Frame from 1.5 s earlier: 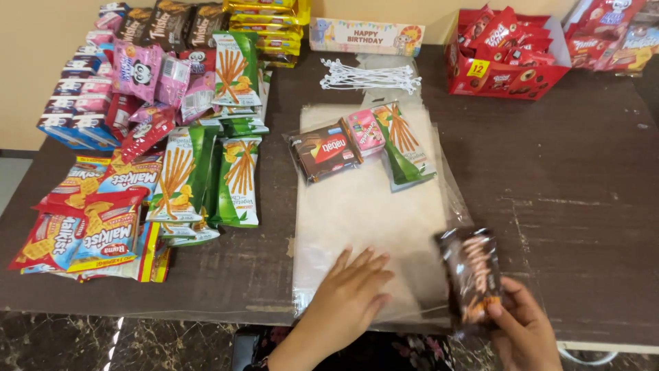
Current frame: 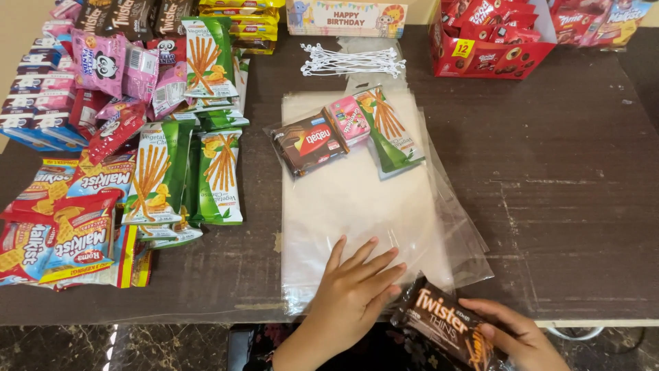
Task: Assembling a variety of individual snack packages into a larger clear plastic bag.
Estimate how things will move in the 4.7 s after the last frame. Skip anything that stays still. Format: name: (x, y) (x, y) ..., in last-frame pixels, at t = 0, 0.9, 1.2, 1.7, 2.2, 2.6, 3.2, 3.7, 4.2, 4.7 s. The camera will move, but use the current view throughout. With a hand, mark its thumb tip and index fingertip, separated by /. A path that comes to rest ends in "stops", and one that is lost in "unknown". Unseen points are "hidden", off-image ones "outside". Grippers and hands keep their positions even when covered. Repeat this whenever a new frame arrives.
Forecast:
dark brown Twister Thins snack packet: (446, 325) (397, 240) (392, 236) (345, 207) (336, 187) (334, 179) stops
clear plastic bag: (379, 206) (379, 206) (378, 207) (378, 208) (376, 198) stops
right hand: (482, 322)/(463, 300) (418, 307)/(412, 277) (398, 295)/(392, 248) (352, 257)/(339, 224) (339, 212)/(328, 190) (333, 215)/(331, 189) (332, 222)/(327, 188) (334, 211)/(334, 181) (342, 173)/(350, 146) (339, 189)/(349, 148)

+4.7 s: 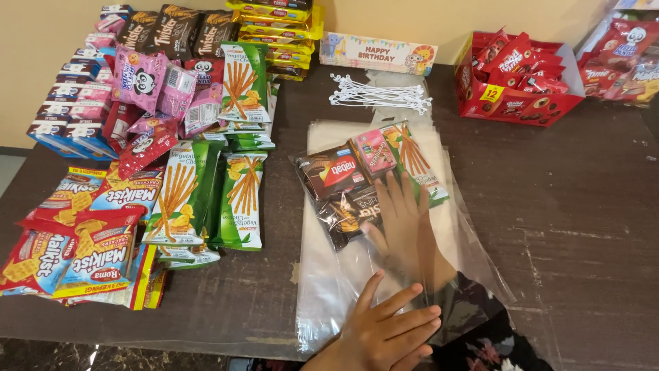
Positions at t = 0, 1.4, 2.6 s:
left hand: (431, 346)/(436, 324) (430, 351)/(435, 324) (363, 291)/(360, 258)
right hand: (363, 223)/(375, 181) (348, 255)/(348, 219) (397, 289)/(417, 239)

